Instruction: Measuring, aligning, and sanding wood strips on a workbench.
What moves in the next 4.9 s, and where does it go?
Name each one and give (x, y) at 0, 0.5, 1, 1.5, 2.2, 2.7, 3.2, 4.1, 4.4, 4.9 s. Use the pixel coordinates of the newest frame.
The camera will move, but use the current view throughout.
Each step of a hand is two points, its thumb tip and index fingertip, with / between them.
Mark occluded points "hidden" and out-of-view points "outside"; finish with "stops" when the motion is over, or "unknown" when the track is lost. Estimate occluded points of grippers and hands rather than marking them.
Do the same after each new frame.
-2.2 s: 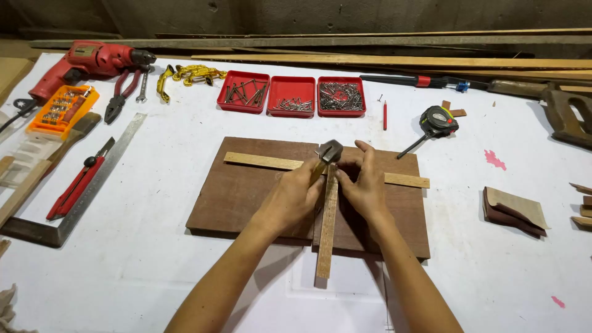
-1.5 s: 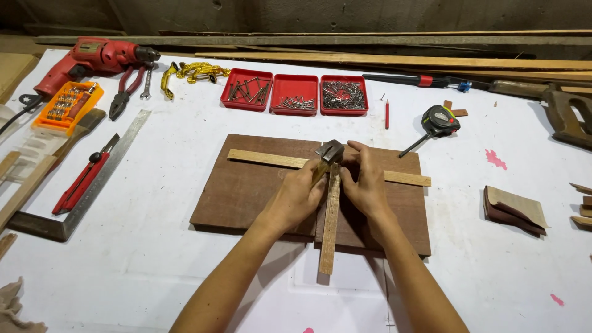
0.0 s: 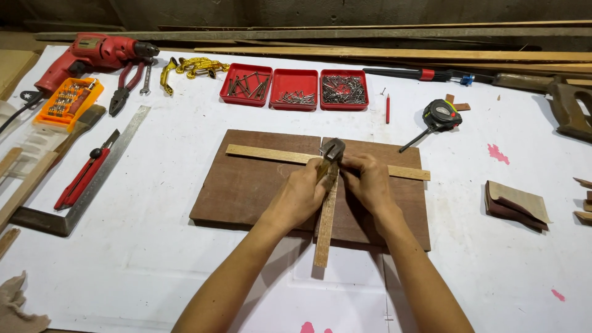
claw hammer with wooden handle: (323, 170) (320, 167) (319, 171) (320, 176) (319, 176) (339, 188) (417, 187) (514, 121) (501, 117) (497, 119)
left hand: (323, 179)/(321, 164) (330, 171)/(326, 164) (324, 179)/(323, 174) (325, 181)/(322, 175) (327, 183)/(321, 174) (347, 197)/(343, 189) (421, 193)/(415, 177) (512, 131)/(510, 114) (499, 128)/(496, 113) (492, 132)/(493, 111)
right hand: (344, 173)/(341, 165) (343, 173)/(338, 163) (343, 174)/(341, 165) (342, 171)/(340, 159) (343, 175)/(340, 156) (361, 188)/(365, 167) (428, 194)/(436, 181) (524, 136)/(551, 119) (517, 128)/(534, 113) (505, 133)/(523, 117)

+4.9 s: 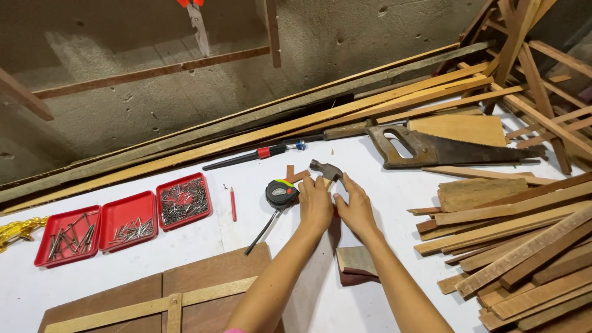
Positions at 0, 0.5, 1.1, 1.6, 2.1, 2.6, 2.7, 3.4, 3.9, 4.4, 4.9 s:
claw hammer with wooden handle: (326, 183) (306, 225) stops
left hand: (327, 196)/(320, 177) (339, 227)/(339, 206) (396, 317)/(401, 290) outside/(509, 307) (555, 312)/(560, 288) (546, 298)/(550, 288) (554, 296)/(545, 288) outside outside outside outside
right hand: (336, 195)/(346, 174) (346, 229)/(345, 206) (405, 321)/(406, 291) outside/(504, 303) (574, 320)/(581, 292) (570, 322)/(584, 297) (575, 324)/outside outside outside outside outside

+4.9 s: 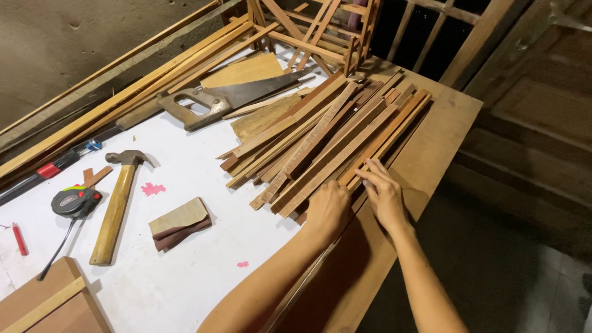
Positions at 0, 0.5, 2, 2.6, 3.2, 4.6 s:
long flat light wood strip: hidden (355, 146) (354, 146) (303, 174) (192, 256) outside
left hand: (335, 204)/(337, 197) (317, 192)/(313, 183) (289, 191)/(295, 191) (255, 228)/(247, 225) (176, 299)/(184, 268) outside
right hand: (365, 182)/(357, 172) (362, 178)/(350, 165) (332, 174)/(323, 160) (287, 195)/(273, 190) (209, 255)/(183, 253) outside

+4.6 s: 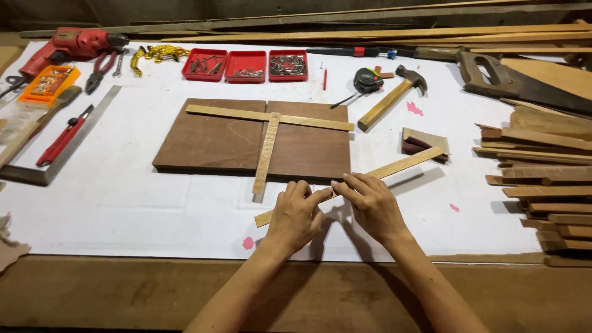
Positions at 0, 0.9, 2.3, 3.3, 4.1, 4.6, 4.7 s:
folded sandpaper: (425, 143) (425, 143) (425, 143) (425, 143) (425, 143) (445, 143) (445, 142)
long flat light wood strip: (352, 186) (220, 184) (173, 202) (161, 202) stops
left hand: (316, 208)/(330, 190) (133, 214)/(144, 194) (70, 220)/(89, 203) (238, 165)/(240, 149) (402, 145)/(413, 132) (433, 153)/(435, 137) (432, 148)/(434, 137)
right hand: (350, 194)/(337, 183) (180, 196)/(155, 192) (116, 210)/(91, 201) (253, 167)/(249, 147) (415, 149)/(418, 132) (445, 154)/(446, 140) (447, 152)/(447, 140)

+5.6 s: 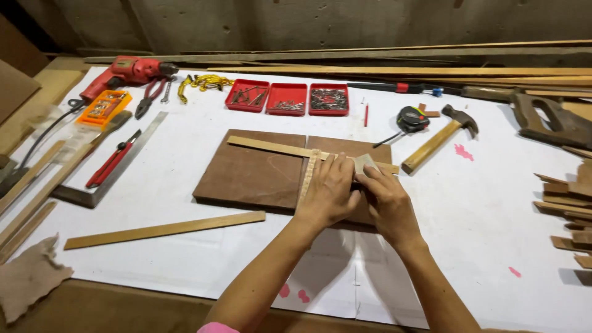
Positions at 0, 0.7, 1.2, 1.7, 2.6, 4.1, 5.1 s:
folded sandpaper: (364, 167) (237, 192) (169, 209) (150, 219) (109, 226) (71, 237) (122, 235)
long flat light wood strip: (166, 229) (166, 229) (166, 229) (166, 229) (193, 225) (196, 224) (203, 228)
left hand: (356, 193)/(349, 168) (227, 221)/(216, 207) (160, 238)/(146, 218) (135, 241)/(131, 223) (93, 238)/(95, 225) (58, 251)/(58, 235) (105, 252)/(106, 235)
right hand: (367, 190)/(360, 172) (232, 219)/(221, 203) (162, 227)/(150, 215) (146, 234)/(134, 209) (138, 228)/(127, 230) (135, 234)/(123, 233) (133, 238)/(130, 237)

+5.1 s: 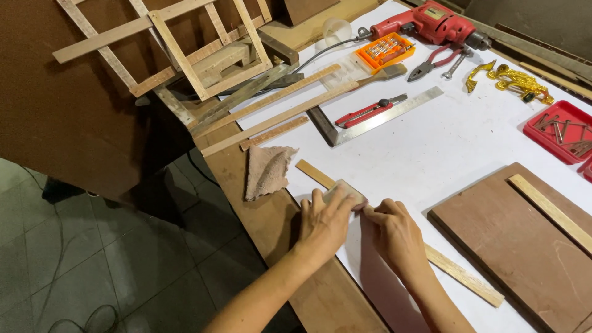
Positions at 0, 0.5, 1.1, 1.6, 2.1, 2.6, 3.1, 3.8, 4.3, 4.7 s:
folded sandpaper: (346, 194) (335, 181) (311, 165) (338, 178) (353, 191) (311, 160) (340, 184) (334, 182) (349, 192) (312, 166)
left hand: (344, 215)/(351, 198) (335, 197)/(348, 192) (314, 180)/(316, 168) (334, 197)/(347, 181) (352, 212)/(360, 196) (314, 174)/(317, 160) (340, 198)/(345, 189) (338, 201)/(343, 186) (348, 210)/(356, 200) (312, 182)/(317, 168)
right hand: (370, 219)/(364, 214) (369, 215)/(367, 214) (369, 217)/(365, 200) (375, 216)/(369, 204) (377, 220)/(372, 205) (379, 214)/(370, 201) (376, 227)/(372, 204) stops

